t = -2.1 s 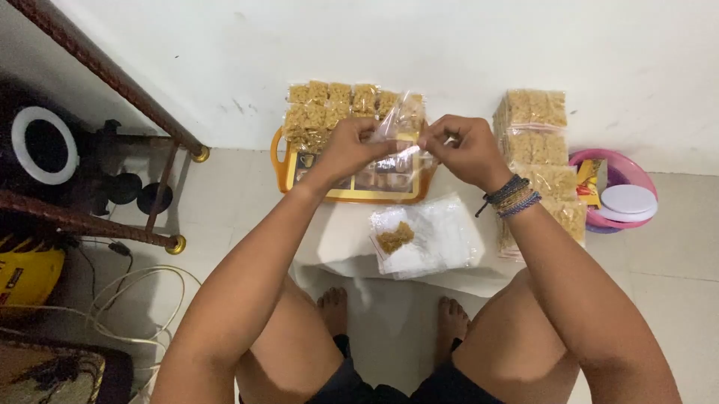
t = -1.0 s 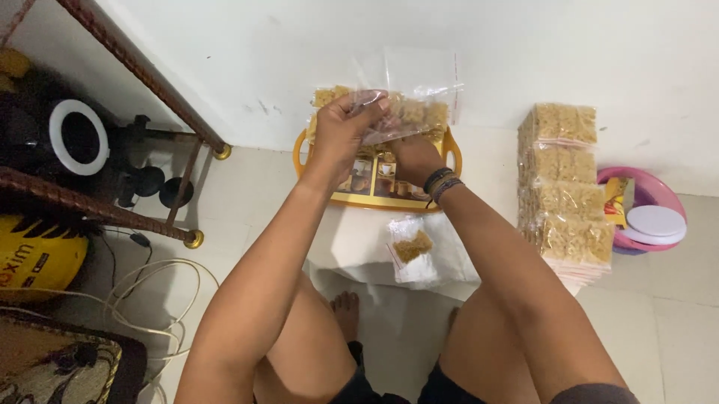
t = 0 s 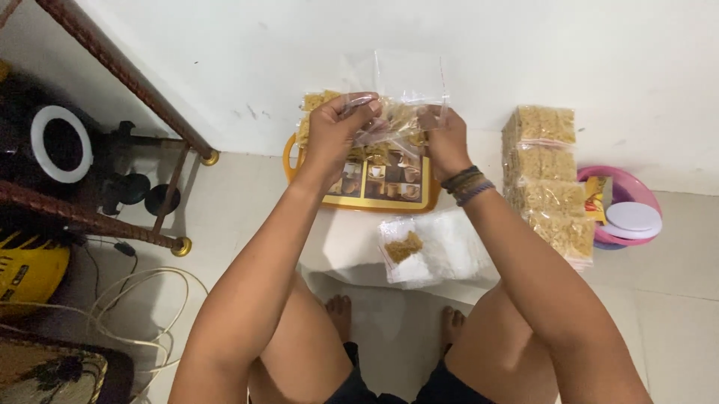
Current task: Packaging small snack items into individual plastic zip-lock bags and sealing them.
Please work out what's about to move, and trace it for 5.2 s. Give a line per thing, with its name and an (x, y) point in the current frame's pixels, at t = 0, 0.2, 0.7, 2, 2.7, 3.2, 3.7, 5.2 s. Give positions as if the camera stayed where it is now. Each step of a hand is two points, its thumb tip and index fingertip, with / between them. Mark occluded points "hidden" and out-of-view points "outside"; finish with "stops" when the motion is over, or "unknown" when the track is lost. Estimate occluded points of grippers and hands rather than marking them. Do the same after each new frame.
large clear zip-lock bag: (399, 95) (400, 95) (410, 103) (415, 115) (424, 125) (428, 135) (435, 137) (445, 145)
small yellow snack packet: (407, 123) (436, 129) (482, 129) (470, 149) (457, 149) (443, 154) (441, 151) (436, 163)
left hand: (378, 106)/(373, 96) (380, 105)/(373, 95) (391, 109)/(387, 100) (399, 127)/(395, 118) (406, 133)/(403, 123) (410, 145)/(409, 134) (429, 146)/(425, 137) (432, 145)/(432, 161)
right hand: (425, 111)/(428, 111) (434, 125)/(449, 122) (487, 124)/(501, 126) (463, 142)/(479, 147) (459, 157)/(458, 137) (459, 151)/(457, 132) (473, 133)/(451, 133) (455, 159)/(447, 145)

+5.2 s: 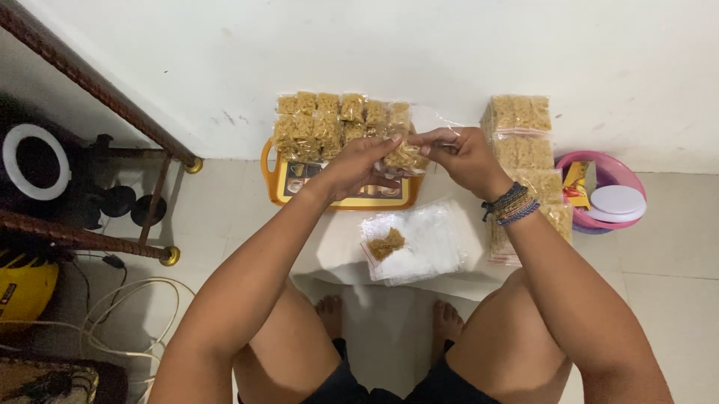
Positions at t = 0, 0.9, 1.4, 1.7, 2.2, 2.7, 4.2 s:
large clear zip-lock bag: (411, 139) (408, 136) (404, 138) (403, 137) (401, 133) (403, 131) (405, 121)
small yellow snack packet: (404, 157) (402, 154) (398, 153) (400, 155) (398, 150) (395, 147) (391, 140)
left hand: (398, 139)/(402, 156) (402, 170)/(401, 156) (403, 169)/(402, 150) (401, 171)/(399, 156) (409, 148)/(393, 152) (402, 150)/(396, 145) (400, 154)/(397, 135)
right hand: (422, 152)/(413, 139) (429, 149)/(425, 136) (421, 154)/(417, 140) (425, 148)/(414, 138) (427, 148)/(420, 128) (417, 147)/(424, 125) (421, 146)/(423, 138)

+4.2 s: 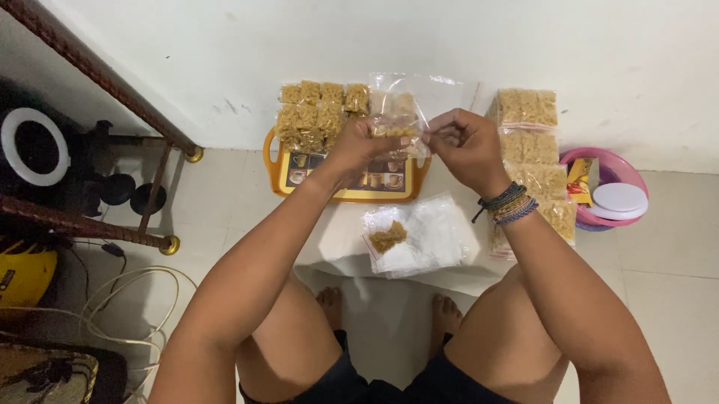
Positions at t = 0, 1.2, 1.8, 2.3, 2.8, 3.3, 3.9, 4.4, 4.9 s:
large clear zip-lock bag: (410, 112) (350, 59) (362, 67) (400, 63) (404, 55) (393, 99) (390, 100) (399, 106) (402, 120)
small yellow snack packet: (395, 131) (347, 90) (362, 98) (392, 88) (391, 97) (373, 124) (374, 123) (383, 131) (389, 141)
small yellow snack packet: hidden hidden (377, 132) (428, 110) (450, 111) (450, 120) (461, 112) (458, 114) (469, 120)
left hand: (404, 145)/(401, 127) (340, 88)/(339, 82) (353, 97)/(353, 92) (391, 101)/(390, 75) (398, 106)/(392, 83) (373, 135)/(373, 117) (377, 130)/(378, 111) (382, 142)/(384, 118) (391, 150)/(392, 119)
right hand: (426, 138)/(428, 130) (360, 146)/(352, 121) (386, 116)/(391, 116) (428, 120)/(430, 101) (456, 104)/(458, 101) (453, 106)/(458, 108) (459, 116)/(469, 101) (460, 98)/(465, 107) (461, 113)/(466, 102)

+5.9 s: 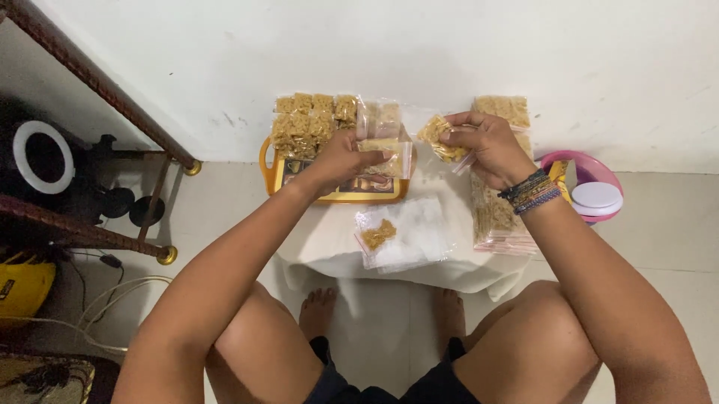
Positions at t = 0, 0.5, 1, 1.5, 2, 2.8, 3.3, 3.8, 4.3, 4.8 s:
large clear zip-lock bag: (391, 139) (392, 141) (396, 145) (394, 146) (399, 146) (392, 145) (392, 146) (384, 139) (341, 98) (334, 97)
small yellow snack packet: (382, 158) (384, 163) (383, 164) (383, 170) (385, 172) (382, 168) (384, 170) (378, 164) (344, 124) (340, 122)
small yellow snack packet: (444, 139) (434, 139) (421, 142) (406, 148) (392, 149) (385, 145) (385, 144) (378, 136) (334, 94) (327, 92)
left hand: (384, 159)/(384, 141) (386, 154)/(387, 146) (384, 136)/(389, 144) (396, 153)/(389, 154) (383, 125)/(372, 156) (381, 123)/(362, 156) (376, 121)/(378, 146) (404, 138)/(368, 148) (322, 84)/(328, 99) (313, 81)/(324, 102)
right hand: (449, 137)/(450, 121) (446, 135)/(444, 122) (447, 122)/(422, 117) (427, 151)/(414, 130) (421, 160)/(410, 135) (422, 162)/(409, 138) (421, 164)/(409, 137) (418, 157)/(408, 127) (396, 165)/(391, 157) (363, 165)/(354, 159)

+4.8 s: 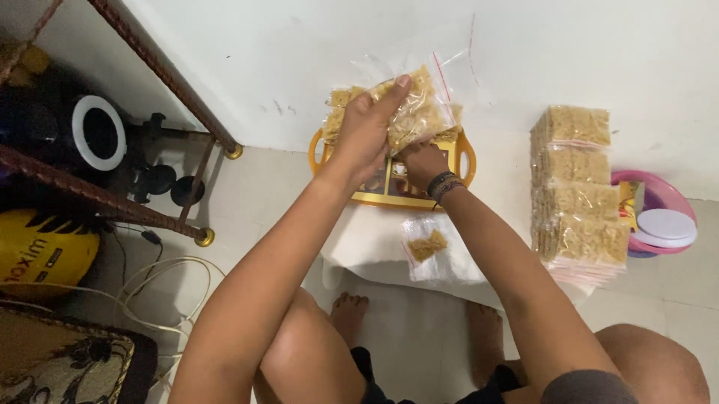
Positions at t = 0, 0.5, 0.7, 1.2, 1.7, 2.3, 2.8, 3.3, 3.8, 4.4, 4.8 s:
large clear zip-lock bag: (416, 99) (417, 97) (422, 104) (437, 114) (426, 117) (434, 131) (440, 132) (442, 140) (447, 148) (457, 150) (459, 147)
small yellow snack packet: (418, 127) (413, 128) (418, 136) (427, 146) (413, 148) (418, 158) (425, 159) (428, 168) (432, 177) (441, 176) (443, 175)
small yellow snack packet: (409, 92) (406, 97) (412, 104) (424, 115) (412, 118) (420, 128) (426, 129) (432, 143) (432, 158) (442, 159) (446, 157)
small yellow snack packet: hidden hidden (443, 147) (514, 140) (514, 155) (507, 150) (509, 149) (508, 150) (478, 147) (471, 136) (469, 133)
left hand: (400, 81)/(400, 101) (407, 78)/(386, 105) (415, 81)/(393, 108) (429, 103)/(405, 123) (413, 107)/(399, 122) (413, 128)/(409, 128) (430, 126)/(426, 121) (429, 135)/(426, 134) (437, 146)/(431, 147) (453, 135)/(442, 146) (454, 153)/(446, 141)
right hand: (412, 164)/(403, 157) (423, 164)/(427, 155) (441, 156)/(450, 146) (510, 140)/(522, 132) (516, 143)/(523, 137) (512, 151)/(523, 133) (511, 145)/(520, 125) (517, 141)/(514, 128) (504, 158)/(498, 130) (533, 123)/(490, 125) (500, 157)/(485, 143)

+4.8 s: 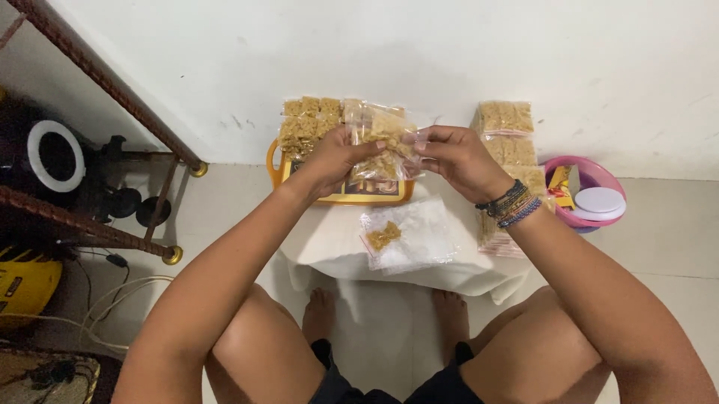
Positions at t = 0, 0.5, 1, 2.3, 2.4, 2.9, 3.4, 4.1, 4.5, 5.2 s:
large clear zip-lock bag: (385, 143) (388, 152) (388, 156) (394, 173) (393, 172) (394, 171) stops
small yellow snack packet: (377, 169) (381, 180) (385, 183) (389, 195) (389, 195) (390, 195) (389, 193) (386, 190) (390, 186) (394, 190)
small yellow snack packet: (377, 153) (382, 160) (384, 163) (389, 176) (389, 176) (390, 175) (388, 173) (385, 167) (387, 166) (391, 168)
small yellow snack packet: (392, 129) (388, 132) (386, 136) (385, 151) (385, 151) (385, 148) stops
left hand: (382, 148)/(377, 139) (400, 149)/(386, 150) (384, 151)/(384, 153) (388, 150)/(388, 168) (389, 151)/(389, 169) (386, 155)/(374, 171) (386, 151)/(381, 170) (373, 143)/(376, 162) (379, 136)/(387, 156) (388, 142)/(387, 163)
right hand: (418, 146)/(407, 136) (422, 149)/(409, 137) (422, 151)/(407, 139) (418, 172)/(398, 151) (418, 172)/(398, 151) (422, 172)/(402, 150) (426, 174)/(405, 153) (429, 148)/(414, 134) (423, 153)/(421, 145) (421, 158)/(419, 152)

